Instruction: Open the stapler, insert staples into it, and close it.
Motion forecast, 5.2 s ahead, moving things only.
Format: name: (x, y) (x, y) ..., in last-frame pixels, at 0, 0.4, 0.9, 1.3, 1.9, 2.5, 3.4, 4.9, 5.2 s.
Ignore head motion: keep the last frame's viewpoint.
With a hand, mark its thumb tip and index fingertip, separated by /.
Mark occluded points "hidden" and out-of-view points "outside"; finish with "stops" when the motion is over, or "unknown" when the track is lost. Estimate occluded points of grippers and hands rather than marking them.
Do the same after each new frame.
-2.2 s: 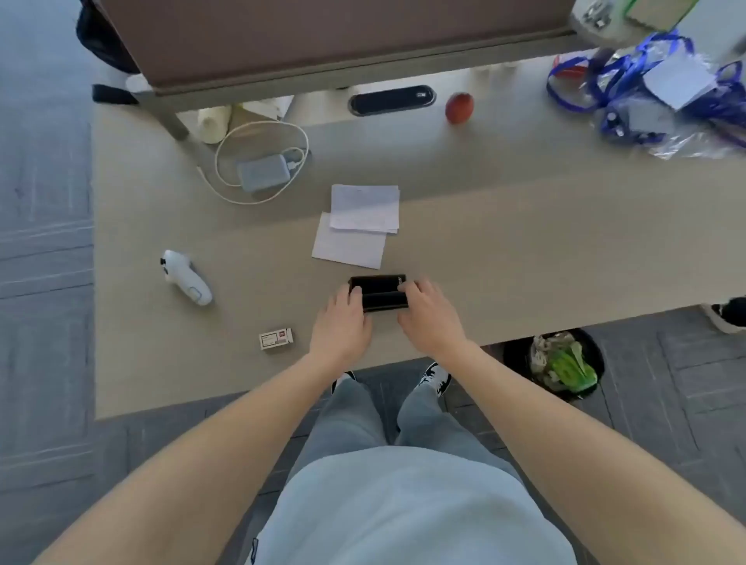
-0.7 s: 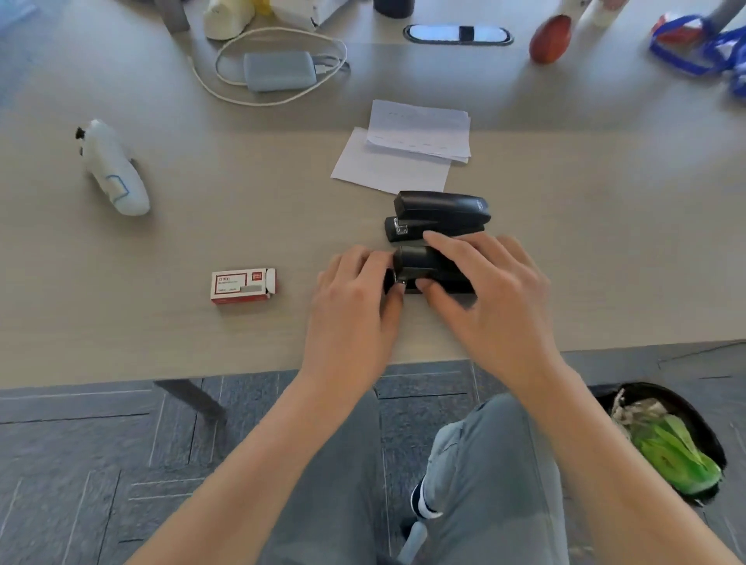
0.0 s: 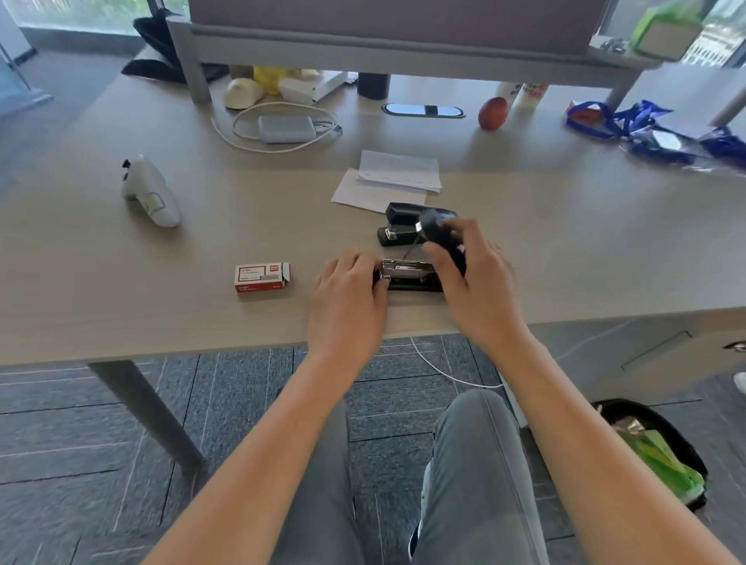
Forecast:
black stapler: (420, 270) (439, 272) (426, 272) stops
red and white staple box: (262, 276) (262, 276) (262, 276) (266, 276) (281, 279) (303, 280) (298, 281) (297, 280) (313, 279)
small strip of staples: hidden hidden hidden hidden hidden (307, 276) (303, 275) (304, 257) (353, 248)
left hand: (381, 278)/(380, 267) (377, 276)/(372, 265) (361, 282)/(364, 270) (243, 272)/(241, 269) (251, 264)/(255, 260) (286, 288)/(289, 266) (284, 288)/(288, 265) (284, 288)/(286, 264) (311, 288)/(304, 252)
right hand: (430, 246)/(441, 231) (515, 244)/(487, 262) (429, 268)/(423, 285) (300, 287)/(305, 262) (294, 287)/(286, 260) (313, 289)/(308, 258) (302, 269)/(315, 278) (302, 260)/(300, 248) (353, 252)/(351, 240)

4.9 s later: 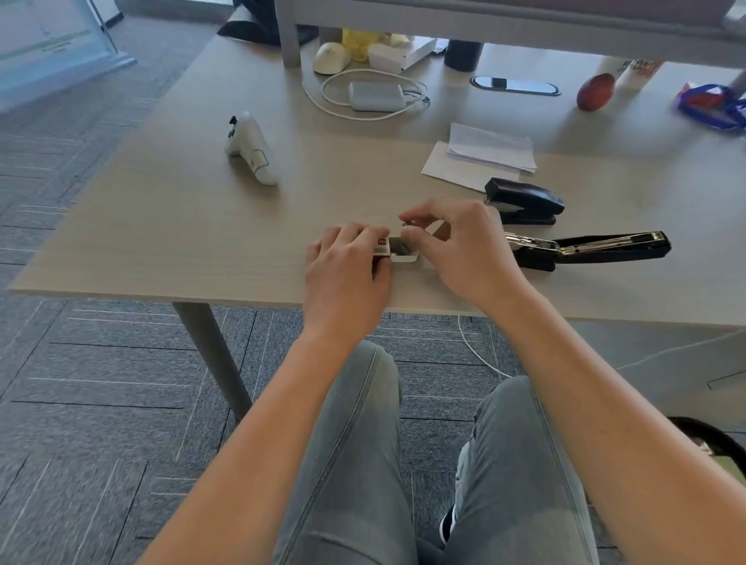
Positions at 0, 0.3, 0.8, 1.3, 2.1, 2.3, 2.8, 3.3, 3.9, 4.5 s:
black stapler: (545, 253) (545, 253) (558, 245) (556, 245) (545, 244) (548, 244) (536, 245) (536, 246) (580, 250) (547, 237)
red and white staple box: (392, 248) (411, 249) (397, 246) stops
small strip of staples: (407, 225) (458, 220) (565, 234) (554, 242) (533, 240) (537, 240) (508, 236) hidden hidden hidden
left hand: (382, 254)/(384, 230) (410, 256)/(405, 220) (516, 270)/(489, 216) (511, 276)/(489, 226) (510, 279)/(485, 225) (504, 276)/(477, 218) (492, 270)/(475, 221) (483, 271)/(475, 221) (493, 273)/(494, 227) (493, 277)/(486, 194)
right hand: (406, 227)/(402, 216) (459, 224)/(457, 211) (569, 238)/(561, 229) (560, 245)/(552, 240) (554, 241)/(528, 235) (565, 239)/(539, 225) (538, 247)/(514, 232) (536, 253)/(492, 224) (614, 271)/(622, 268) (538, 250)/(536, 216)

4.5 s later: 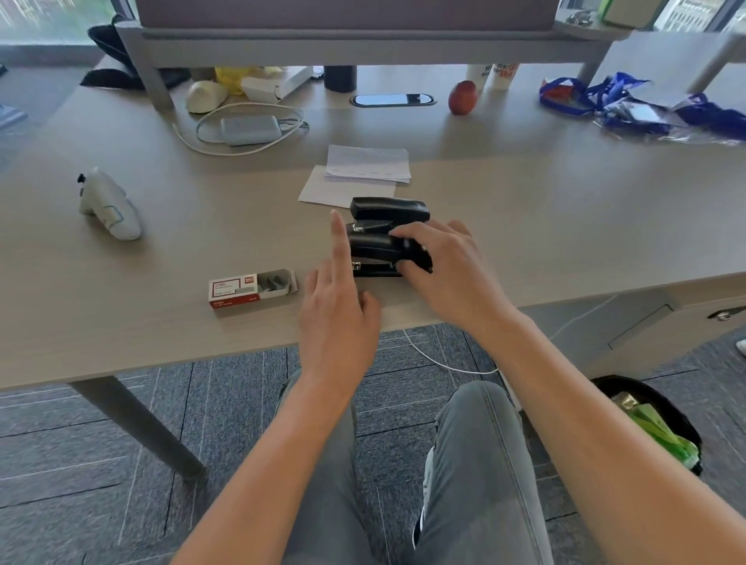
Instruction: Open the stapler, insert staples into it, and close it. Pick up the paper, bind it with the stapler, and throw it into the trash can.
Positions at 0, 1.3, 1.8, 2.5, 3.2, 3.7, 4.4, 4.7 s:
black stapler: (387, 253) (405, 238) (407, 235) (480, 225) (474, 266) (467, 275) (454, 290) (435, 285)
white paper sheet: (368, 163) (380, 159) (388, 162) (425, 129) (445, 193) (443, 207) (432, 206) (396, 200)
left hand: (362, 295)/(329, 220) (371, 175)/(376, 153) (368, 172)/(368, 182) (386, 106)/(401, 109) (413, 164)/(429, 160) (409, 179)/(411, 176) (387, 241)/(397, 236) (351, 226)/(363, 220)
right hand: (402, 261)/(395, 228) (417, 251)/(415, 230) (410, 251)/(413, 226) (483, 204)/(476, 249) (466, 230)/(449, 268) (459, 239)/(445, 270) (441, 251)/(433, 282) (416, 257)/(419, 285)

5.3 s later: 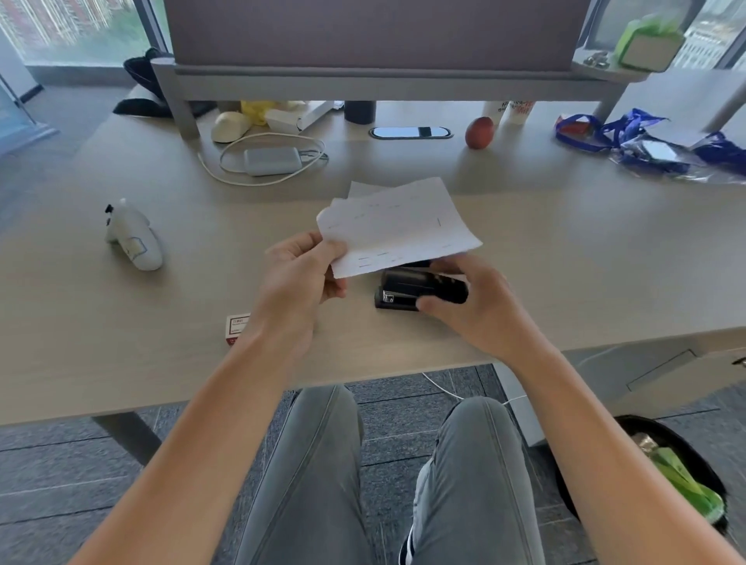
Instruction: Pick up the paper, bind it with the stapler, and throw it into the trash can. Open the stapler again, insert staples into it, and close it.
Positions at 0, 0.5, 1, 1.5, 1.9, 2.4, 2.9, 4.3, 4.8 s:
black stapler: (420, 290) (450, 307) stops
white paper sheet: (397, 227) (479, 276) (545, 299) (707, 431) outside outside outside hidden hidden
left hand: (342, 249)/(352, 246) (382, 260)/(410, 265) (458, 284)/(468, 295) (609, 387)/(619, 368) outside outside outside/(671, 537) (637, 471)/(596, 430) (462, 336)/(441, 313)
right hand: (423, 301)/(429, 263) (520, 258)/(505, 271) (590, 301)/(579, 309) outside outside outside outside (682, 454)/(671, 449) (494, 329)/(494, 293)

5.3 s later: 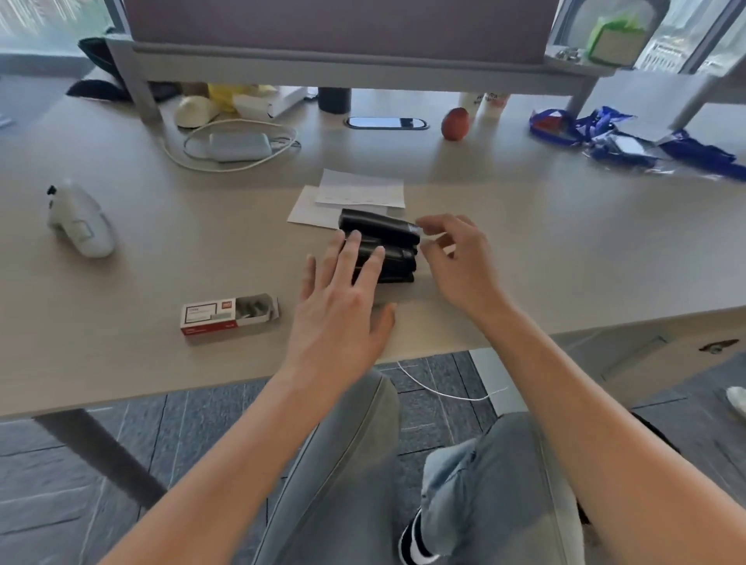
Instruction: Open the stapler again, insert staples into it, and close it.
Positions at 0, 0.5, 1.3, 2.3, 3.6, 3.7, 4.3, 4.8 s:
black stapler: (380, 228) (416, 232) (430, 292) (379, 299) (437, 289) stops
red and white staple box: (228, 313) (228, 313) (228, 313) (228, 313) (228, 313) (264, 307) (253, 309) (254, 308)
small strip of staples: hidden hidden hidden (253, 308) hidden hidden (242, 305) (253, 293)
left hand: (389, 300)/(376, 245) (398, 300)/(379, 237) (416, 349)/(377, 288) (364, 370)/(321, 317) (287, 333)/(271, 307) (254, 330)/(244, 307) (232, 337)/(221, 303) (232, 337)/(218, 300)
right hand: (428, 243)/(414, 225) (440, 242)/(424, 219) (458, 303)/(438, 278) (392, 280)/(400, 257) (328, 294)/(327, 293) (307, 291)/(306, 286) (234, 298)/(256, 298) (248, 281)/(260, 287)

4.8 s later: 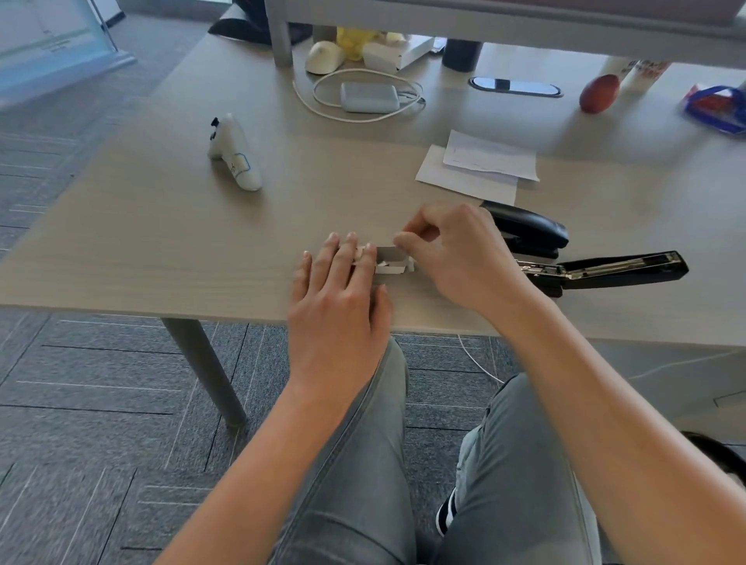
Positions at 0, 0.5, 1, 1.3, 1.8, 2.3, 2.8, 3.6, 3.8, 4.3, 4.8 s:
black stapler: (559, 276) (559, 276) (512, 274) (512, 273) (510, 274) (509, 274) (504, 273) (486, 274) (493, 271) (528, 273) (509, 264)
red and white staple box: (382, 261) (339, 257) (373, 261) stops
small strip of staples: (397, 245) (470, 225) (575, 252) (571, 267) (562, 268) (545, 267) (537, 269) hidden hidden hidden hidden
left hand: (374, 283)/(362, 247) (417, 292)/(408, 243) (521, 311)/(493, 245) (522, 311)/(491, 246) (518, 312)/(486, 249) (519, 311)/(488, 247) (515, 315)/(471, 256) (504, 318)/(468, 262) (507, 318)/(474, 256) (519, 315)/(470, 253) (523, 317)/(476, 244)
right hand: (396, 232)/(403, 241) (472, 233)/(461, 217) (582, 257)/(572, 246) (579, 270)/(570, 259) (571, 266)/(558, 261) (570, 264)/(540, 255) (570, 274)/(548, 264) (532, 272)/(492, 256) (547, 277)/(514, 254) (630, 289)/(621, 289) (576, 260)/(579, 215)

